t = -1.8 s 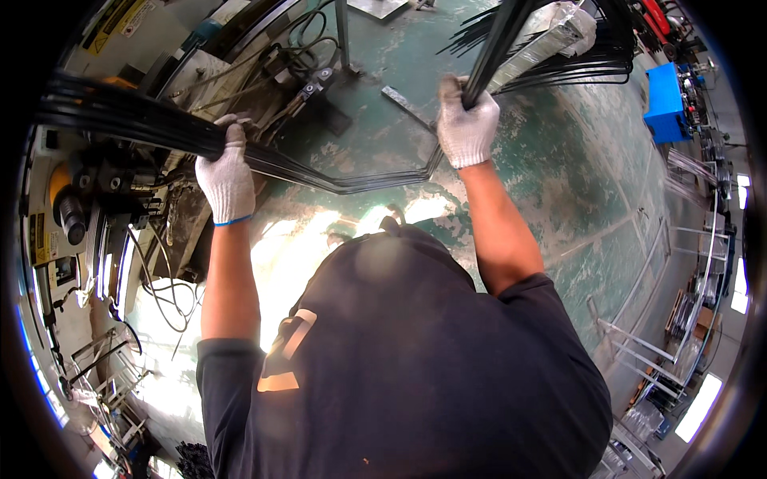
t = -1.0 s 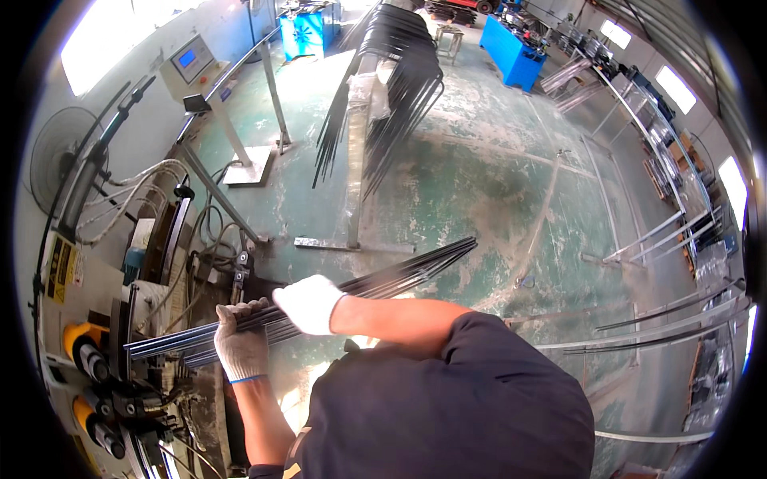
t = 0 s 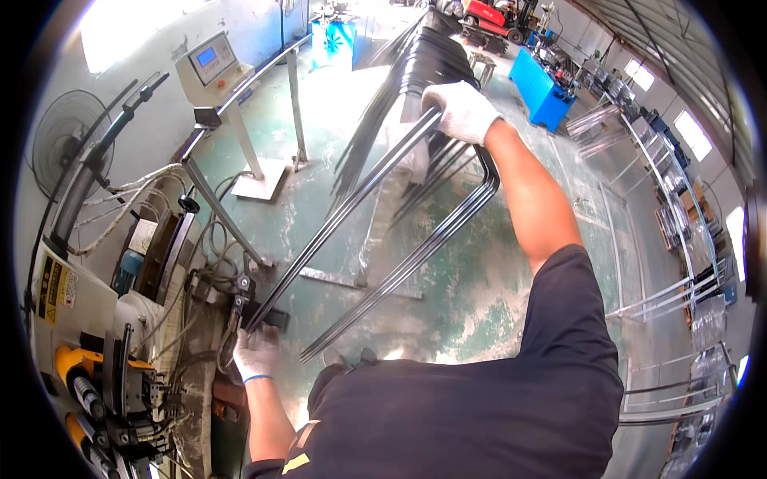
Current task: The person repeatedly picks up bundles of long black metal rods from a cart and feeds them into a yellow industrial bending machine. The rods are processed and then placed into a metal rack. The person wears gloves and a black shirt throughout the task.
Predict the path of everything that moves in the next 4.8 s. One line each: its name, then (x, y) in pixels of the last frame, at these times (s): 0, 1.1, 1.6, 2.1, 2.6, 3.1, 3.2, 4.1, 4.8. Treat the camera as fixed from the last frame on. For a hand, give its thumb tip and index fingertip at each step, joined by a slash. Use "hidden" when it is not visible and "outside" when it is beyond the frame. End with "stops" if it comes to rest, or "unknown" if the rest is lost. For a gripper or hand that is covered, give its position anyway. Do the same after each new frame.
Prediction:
left hand: (238, 330)/(251, 326) (303, 406)/(302, 403) outside unknown
right hand: (435, 119)/(430, 108) (345, 73)/(351, 71) (206, 388)/(202, 380) outside unknown

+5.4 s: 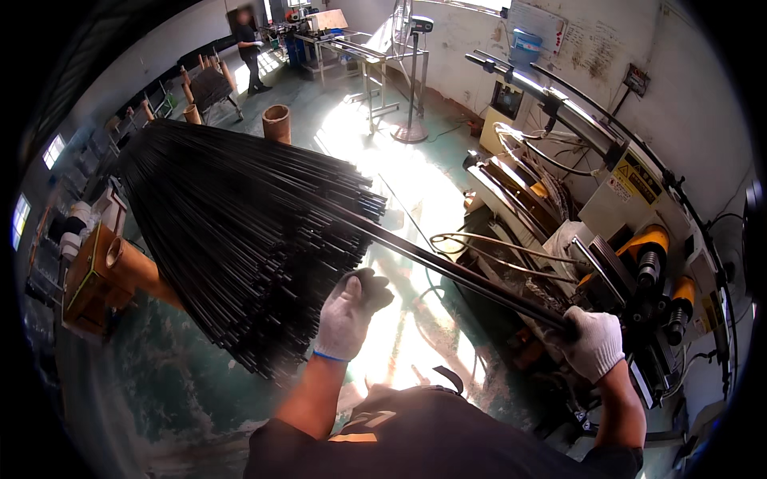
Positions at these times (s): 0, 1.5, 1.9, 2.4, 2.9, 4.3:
bundle of black metal rods: (360, 225) (575, 305) (619, 310) (626, 312) (621, 315) (639, 347)
left hand: (352, 275)/(372, 272) (558, 193)/(565, 195) (529, 160)/(533, 166) (531, 183)/(533, 185) (547, 197)/(551, 204) (501, 157)/(513, 165)
right hand: (548, 336)/(569, 332) (628, 364)/(630, 359) (653, 337)/(653, 335) (653, 327)/(647, 323) (642, 321)/(638, 319) (602, 377)/(598, 382)

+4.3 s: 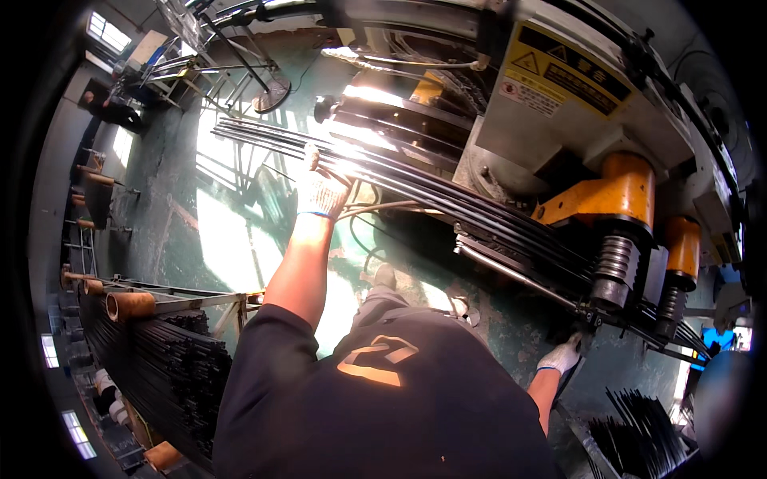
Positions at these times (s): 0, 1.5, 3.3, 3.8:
bundle of black metal rods: (623, 299) (441, 197) (614, 289) (614, 289)
left hand: (305, 146)/(331, 139) (227, 127)/(230, 119) (380, 210)/(389, 214) (370, 227)/(378, 229)
right hand: (579, 335)/(579, 332) (497, 328)/(498, 338) (519, 332)/(517, 337) (484, 369)/(483, 375)

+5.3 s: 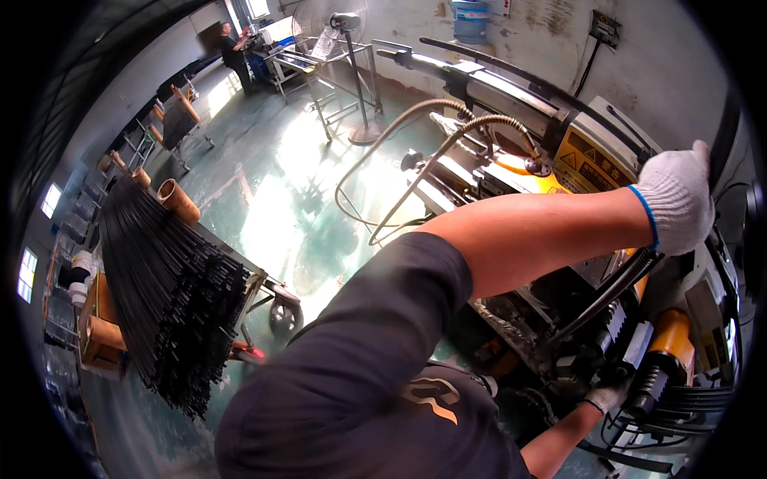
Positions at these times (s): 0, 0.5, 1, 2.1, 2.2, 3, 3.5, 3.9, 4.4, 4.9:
bundle of black metal rods: (609, 386) (607, 383) (607, 384) (600, 366) (599, 366) (593, 360) (597, 360) (560, 462) hidden hidden
left hand: (687, 215)/(683, 163) (702, 274)/(715, 199) (705, 268)/(712, 207) (703, 168)/(695, 166) (698, 166)/(692, 166) (621, 98)/(652, 112) (625, 95)/(647, 97) (556, 256)/(583, 222) outside outside
right hand: (604, 371)/(619, 367) (607, 369)/(617, 367) (618, 369)/(621, 362) (615, 357)/(617, 353) (612, 357)/(616, 352) (600, 355)/(606, 350) (608, 352)/(612, 347) (573, 456)/(570, 451) unknown

